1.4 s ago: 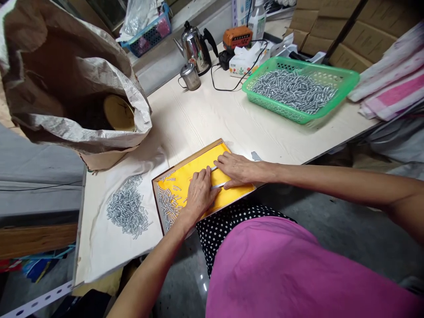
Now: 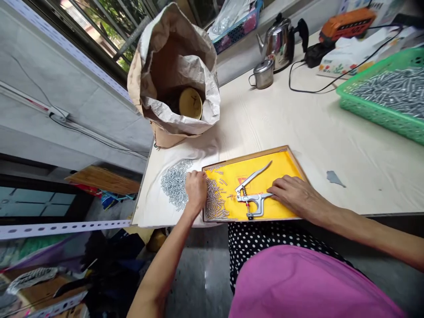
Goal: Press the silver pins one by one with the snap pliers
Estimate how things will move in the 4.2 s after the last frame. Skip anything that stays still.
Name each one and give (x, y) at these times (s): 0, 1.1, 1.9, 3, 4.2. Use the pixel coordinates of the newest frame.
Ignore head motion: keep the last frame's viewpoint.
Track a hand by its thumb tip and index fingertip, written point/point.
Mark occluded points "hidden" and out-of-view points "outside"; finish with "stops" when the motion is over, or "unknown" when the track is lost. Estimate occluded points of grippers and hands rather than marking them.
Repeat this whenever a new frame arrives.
silver snap pliers: (254, 192) (260, 181) (258, 184) (256, 185) (254, 189)
silver pin: hidden (229, 182) hidden (248, 198) (250, 203)
left hand: (204, 175)/(205, 176) (230, 183)/(227, 185) (253, 200)/(255, 202) (252, 197)/(244, 204) (255, 206)/(246, 210)
right hand: (272, 194)/(270, 195) (277, 187)/(278, 191) (278, 189)/(275, 193) (274, 192)/(272, 194) (263, 170)/(261, 174)

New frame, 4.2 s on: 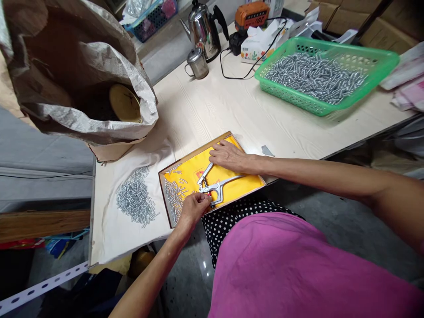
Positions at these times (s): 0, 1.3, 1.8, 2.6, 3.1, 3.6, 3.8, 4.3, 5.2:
silver snap pliers: (212, 181) (214, 182) (224, 178) (224, 180) (210, 184) (207, 170) (220, 161) (220, 176) (213, 181)
left hand: (214, 197)/(208, 203) (211, 197)/(209, 205) (228, 185)/(225, 168) (227, 183)/(225, 179) (189, 191)/(191, 193) (195, 193)/(196, 196) (207, 198)/(206, 197) (143, 195)/(147, 194) (158, 185)/(159, 186)
right hand: (215, 161)/(215, 165) (231, 186)/(225, 165) (231, 185)/(228, 172) (230, 177)/(232, 178) (224, 182)/(225, 182) (224, 173)/(226, 175) (234, 169)/(234, 169) (235, 183)/(233, 180) (227, 184)/(231, 185)

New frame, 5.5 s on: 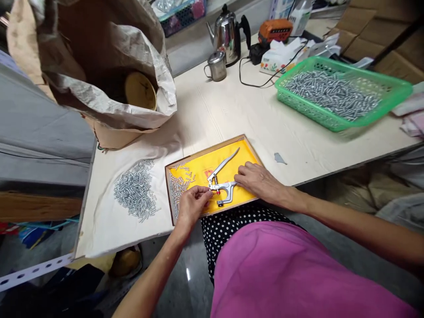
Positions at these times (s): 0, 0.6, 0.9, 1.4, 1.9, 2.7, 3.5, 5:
silver snap pliers: (223, 181) (222, 180) (222, 180) (222, 180) (220, 181) (220, 182) (220, 181) (231, 178)
silver pin: (211, 192) (220, 195) (220, 196) (223, 198) (222, 198) (220, 199) (221, 199) hidden
left hand: (215, 192)/(211, 194) (226, 193)/(218, 199) (226, 193)/(219, 200) (224, 199)/(224, 201) (228, 202)/(229, 204) (225, 196)/(218, 206) (225, 196)/(218, 205) (233, 184)/(233, 182)
right hand: (237, 182)/(241, 185) (239, 179)/(238, 184) (239, 179)/(238, 185) (232, 173)/(230, 173) (222, 157)/(221, 159) (233, 181)/(233, 182) (237, 183)/(221, 162) (232, 183)/(234, 175)

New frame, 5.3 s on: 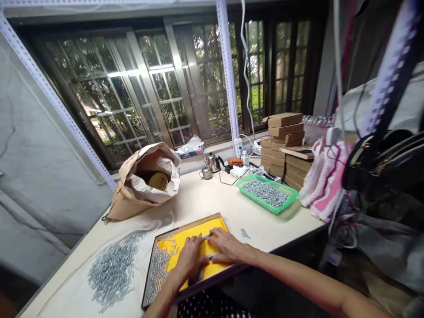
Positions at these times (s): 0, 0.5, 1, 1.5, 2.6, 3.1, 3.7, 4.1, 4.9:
silver pin: hidden hidden hidden hidden (163, 249) (195, 262) (195, 272) (195, 271) (197, 275)
left hand: (201, 254)/(201, 237) (185, 265)/(181, 277) (191, 272)/(191, 280) (139, 249)/(139, 253) (163, 245)/(163, 250) (197, 256)/(195, 266) (197, 260)/(194, 274) (196, 262)/(193, 275) (198, 265)/(194, 279)
right hand: (212, 261)/(208, 244) (208, 259)/(210, 257) (209, 256)/(213, 260) (210, 257)/(214, 260) (209, 255)/(211, 256) (210, 256)/(213, 255) (209, 256)/(212, 256) (207, 245)/(205, 245) (215, 258)/(206, 233)

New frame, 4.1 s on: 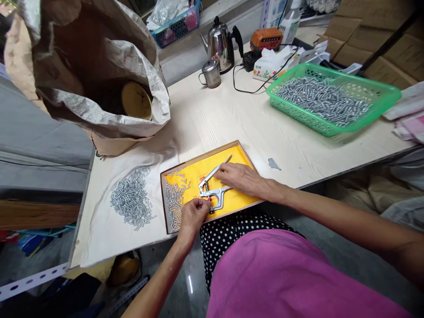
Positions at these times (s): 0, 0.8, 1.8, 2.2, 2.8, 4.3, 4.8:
silver snap pliers: (213, 186) (215, 189) (221, 187) (226, 185) (227, 187) (221, 196) (217, 192)
silver pin: (210, 203) (212, 206) hidden hidden hidden (203, 213) hidden
left hand: (211, 201)/(209, 210) (213, 204)/(211, 215) (227, 199)/(222, 182) (229, 192)/(227, 181) (229, 193)/(226, 189) (146, 208)/(150, 208) (143, 203)/(147, 203)
right hand: (220, 182)/(218, 181) (231, 192)/(218, 168) (232, 192)/(231, 180) (233, 189)/(233, 182) (232, 189)/(235, 187) (229, 175)/(226, 174) (228, 199)/(230, 199)

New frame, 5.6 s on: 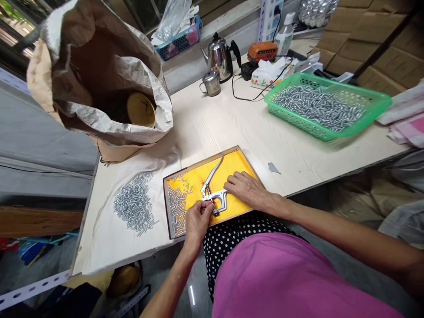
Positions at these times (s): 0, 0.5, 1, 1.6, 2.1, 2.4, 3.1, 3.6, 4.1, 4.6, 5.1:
silver snap pliers: (215, 189) (216, 190) (216, 189) (216, 190) (217, 190) (222, 188) (223, 189) (212, 196) (209, 198) (208, 197) (214, 184)
silver pin: hidden hidden hidden hidden hidden hidden hidden hidden hidden (152, 199) (208, 202)
left hand: (216, 203)/(213, 208) (217, 203)/(213, 214) (218, 205)/(213, 212) (217, 205)/(212, 214) (213, 203)/(211, 207) (228, 196)/(223, 178) (227, 198)/(228, 191) (212, 202)/(216, 197) (145, 202)/(149, 203) (154, 200)/(157, 200) (208, 203)/(209, 207)
right hand: (229, 189)/(229, 191) (230, 188)/(229, 191) (230, 189)/(229, 192) (230, 191)/(215, 170) (230, 192)/(227, 178) (229, 197)/(225, 180) (232, 197)/(228, 182) (218, 179)/(221, 179) (226, 204)/(227, 203) (226, 202)/(227, 202) (234, 184)/(234, 189)

